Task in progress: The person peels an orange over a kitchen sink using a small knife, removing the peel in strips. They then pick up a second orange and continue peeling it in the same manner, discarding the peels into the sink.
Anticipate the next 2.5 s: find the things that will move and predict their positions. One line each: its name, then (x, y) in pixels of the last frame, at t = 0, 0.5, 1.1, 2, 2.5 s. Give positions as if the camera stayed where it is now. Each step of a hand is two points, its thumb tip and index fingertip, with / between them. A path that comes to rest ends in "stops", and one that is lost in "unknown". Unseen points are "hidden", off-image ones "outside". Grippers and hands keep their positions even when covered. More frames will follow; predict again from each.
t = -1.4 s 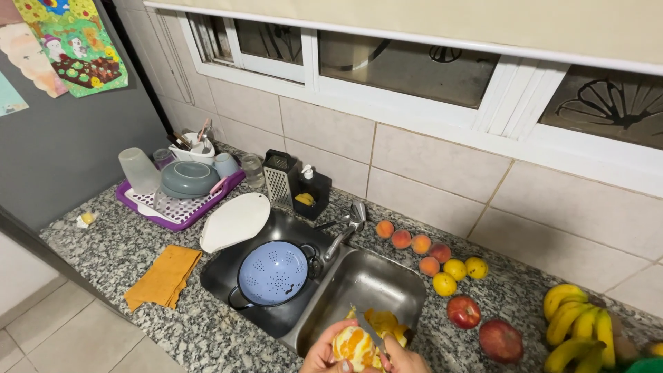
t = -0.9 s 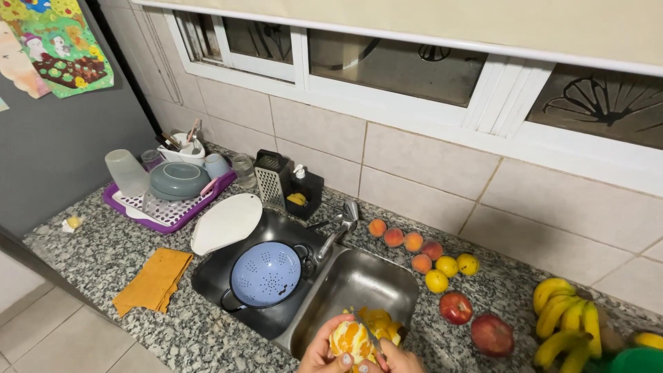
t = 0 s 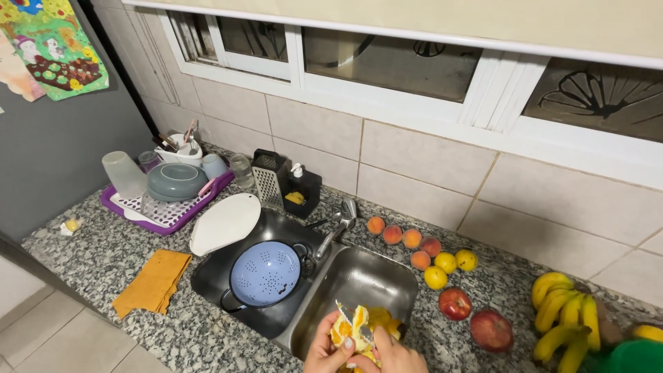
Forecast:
small knife: (368, 336) (365, 340) (368, 337) (366, 336) (358, 323)
right hand: (350, 356)/(377, 339) (352, 351)/(379, 351) (364, 345)/(376, 341) stops

